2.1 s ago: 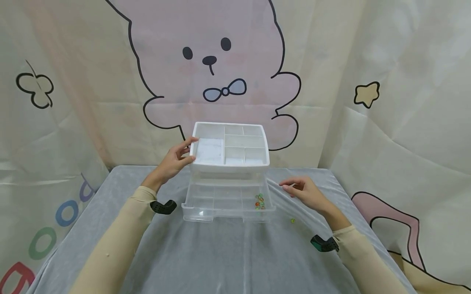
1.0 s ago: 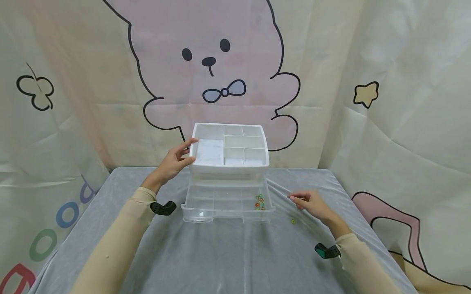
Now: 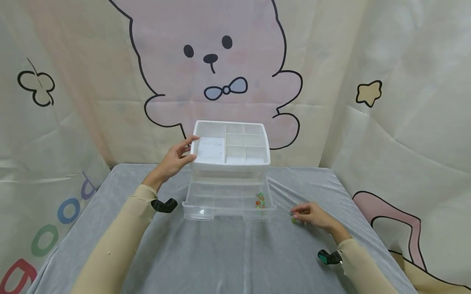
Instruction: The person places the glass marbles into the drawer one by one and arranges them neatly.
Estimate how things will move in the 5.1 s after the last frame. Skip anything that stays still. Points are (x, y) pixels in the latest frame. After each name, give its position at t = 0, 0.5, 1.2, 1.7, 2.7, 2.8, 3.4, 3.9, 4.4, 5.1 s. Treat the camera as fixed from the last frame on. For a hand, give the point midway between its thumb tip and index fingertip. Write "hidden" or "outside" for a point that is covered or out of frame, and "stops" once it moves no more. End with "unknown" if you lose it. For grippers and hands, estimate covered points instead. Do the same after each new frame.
green glass marble: (294, 219) (293, 219) (293, 219) (294, 218) (290, 204) (289, 203) (286, 193) (283, 187) (276, 182) (265, 181)
right hand: (297, 216) (296, 219) (297, 222) (298, 221) (293, 206) (293, 205) (291, 196) (288, 190) (281, 184) (268, 183)

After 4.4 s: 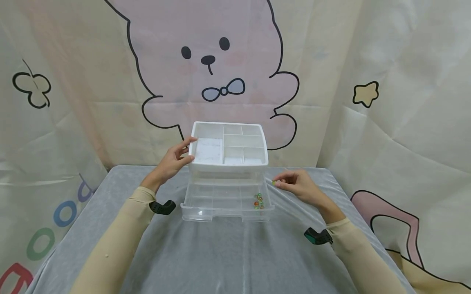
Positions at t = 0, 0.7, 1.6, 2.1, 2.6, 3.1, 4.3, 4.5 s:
green glass marble: (274, 182) (263, 181) (256, 183) (255, 195) stops
right hand: (279, 185) (267, 184) (259, 185) (257, 186) (260, 184) (262, 182) (254, 197) (253, 201)

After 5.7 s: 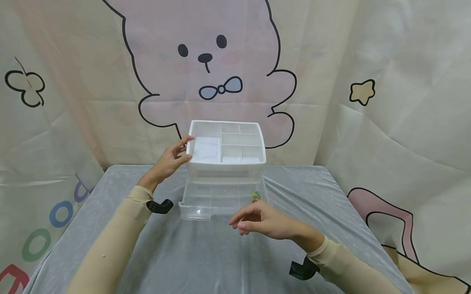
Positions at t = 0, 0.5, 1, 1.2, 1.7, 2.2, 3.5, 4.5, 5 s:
clear plastic drawer: (225, 202) (225, 202) (225, 202) (225, 202) (225, 202) (225, 201) (225, 192) (226, 182) (226, 178)
right hand: (237, 228) (234, 230) (231, 229) (231, 225) (230, 219) (230, 215) (232, 201) (231, 187) (231, 182)

